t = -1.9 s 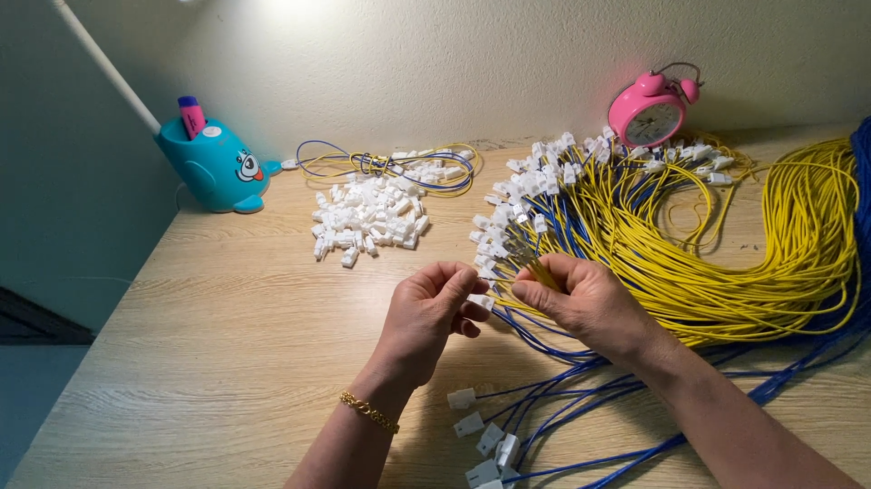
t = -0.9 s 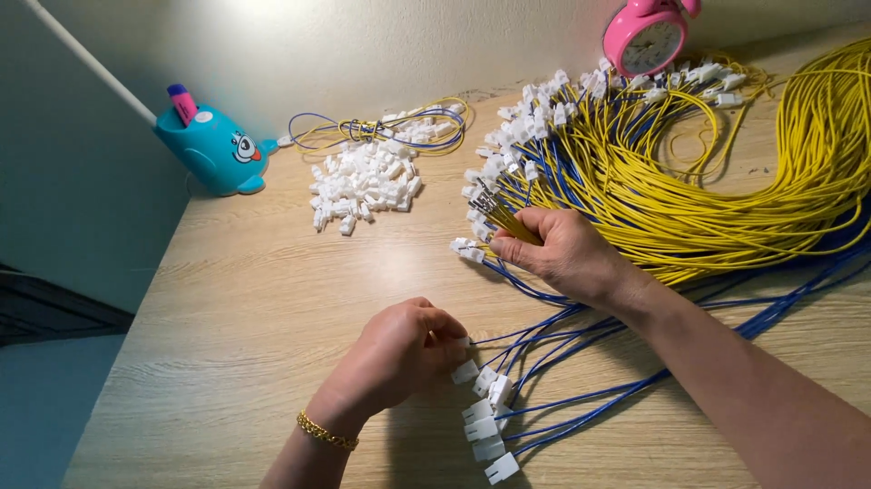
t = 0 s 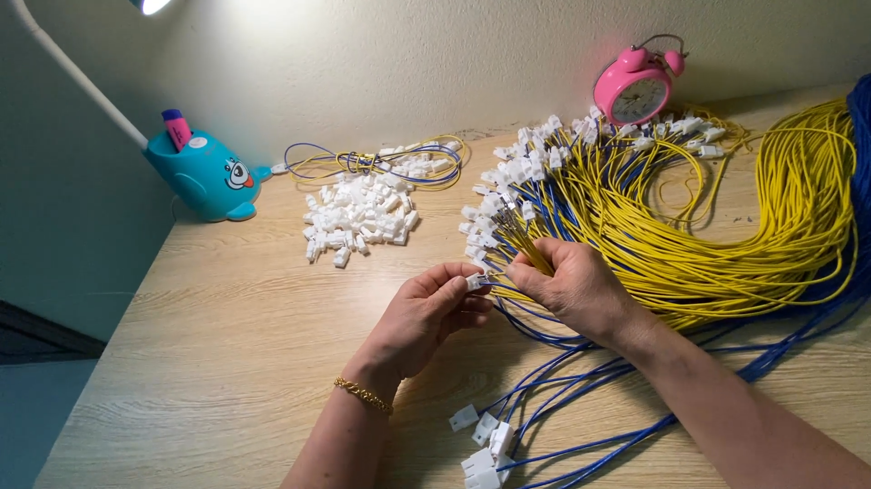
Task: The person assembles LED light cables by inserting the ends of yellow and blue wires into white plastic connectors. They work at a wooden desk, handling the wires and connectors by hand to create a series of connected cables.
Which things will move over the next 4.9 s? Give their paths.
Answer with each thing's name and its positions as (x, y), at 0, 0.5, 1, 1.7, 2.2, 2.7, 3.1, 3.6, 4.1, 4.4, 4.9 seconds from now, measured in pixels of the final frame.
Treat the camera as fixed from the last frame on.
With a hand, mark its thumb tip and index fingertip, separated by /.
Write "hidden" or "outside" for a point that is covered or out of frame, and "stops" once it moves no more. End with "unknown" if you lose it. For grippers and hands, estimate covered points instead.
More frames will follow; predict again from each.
bunch of yellow wires with metal tips: (532, 254) (530, 256) (525, 260) (519, 264) (526, 246) (513, 274) (526, 255) stops
white connector on blue wire: (475, 283) (476, 284) (483, 287) (490, 293) (473, 309) (456, 325) stops
white connector on blue wire: (464, 418) (464, 418) (464, 418) (464, 418) (464, 418) (464, 418) (464, 418) (464, 418) (463, 415) (461, 410) outside
left hand: (464, 281)/(480, 274) (466, 280)/(480, 274) (474, 281)/(488, 275) (484, 288)/(494, 281) (459, 275)/(459, 261) (468, 261)/(468, 259) (467, 261)/(474, 269) (475, 269)/(477, 277) (468, 452)/(473, 403) (459, 430)/(477, 411) outside
right hand: (511, 275)/(515, 278) (513, 279)/(520, 284) (506, 284)/(513, 287) (505, 283)/(511, 288) (501, 259)/(507, 281) (497, 288)/(507, 305) (503, 273)/(506, 278) (505, 270)/(512, 283) stops

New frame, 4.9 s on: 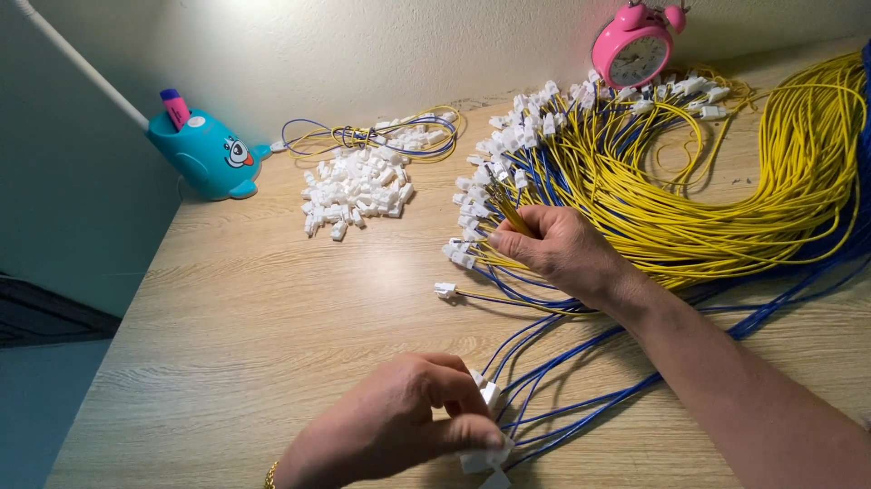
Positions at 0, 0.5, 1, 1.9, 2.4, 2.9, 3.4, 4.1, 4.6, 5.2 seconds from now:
bunch of yellow wires with metal tips: (514, 219) (513, 219) (509, 228) (522, 222) (520, 226) (516, 231) (510, 215) (483, 238) (506, 235) (515, 218)
white connector on blue wire: (476, 380) (476, 382) (450, 269) (464, 252) (465, 252) (467, 256) (463, 254) hidden hidden hidden
left hand: (504, 442)/(487, 439) (462, 396)/(472, 381) (448, 278)/(453, 259) (451, 255)/(456, 242) (454, 254)/(458, 243) (461, 256)/(464, 245) (459, 252)/(460, 241) (465, 237)/(466, 234) (462, 235)/(464, 239) (455, 239)/(460, 248)
right hand: (492, 239)/(503, 251) (492, 240)/(503, 251) (489, 249)/(493, 256) (497, 250)/(499, 250) (496, 253)/(496, 252) (491, 256)/(493, 257) (489, 229)/(495, 251) (470, 250)/(490, 281) (476, 254)/(481, 261) (493, 231)/(496, 236)

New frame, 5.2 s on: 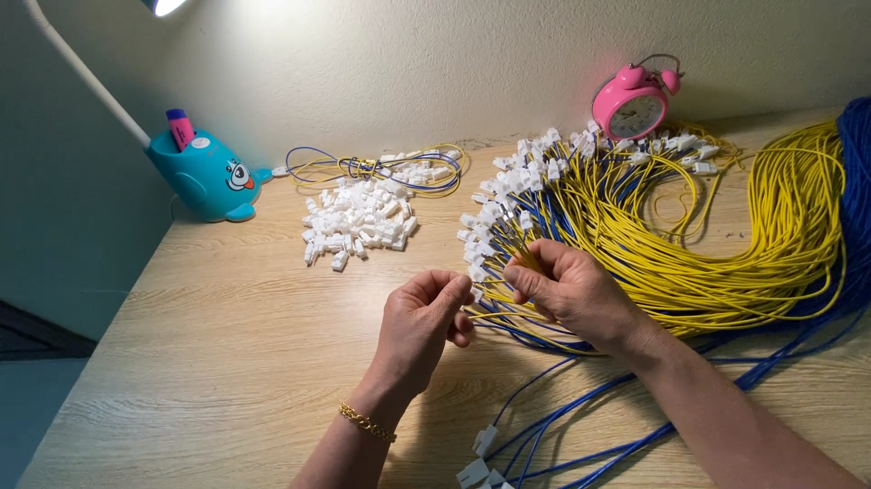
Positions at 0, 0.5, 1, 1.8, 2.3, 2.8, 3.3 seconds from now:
white connector on blue wire: (485, 440) (485, 440) (465, 399) (465, 299) stops
left hand: (467, 277)/(471, 286) (512, 405)/(482, 378) (479, 406)/(468, 400) (481, 303)/(475, 285) (469, 296)/(471, 282) stops
right hand: (506, 272)/(508, 276) (507, 271)/(509, 277) (509, 274)/(507, 281) (494, 285)/(504, 308) (512, 288)/(517, 300) (512, 293)/(520, 300) (508, 296)/(514, 305)

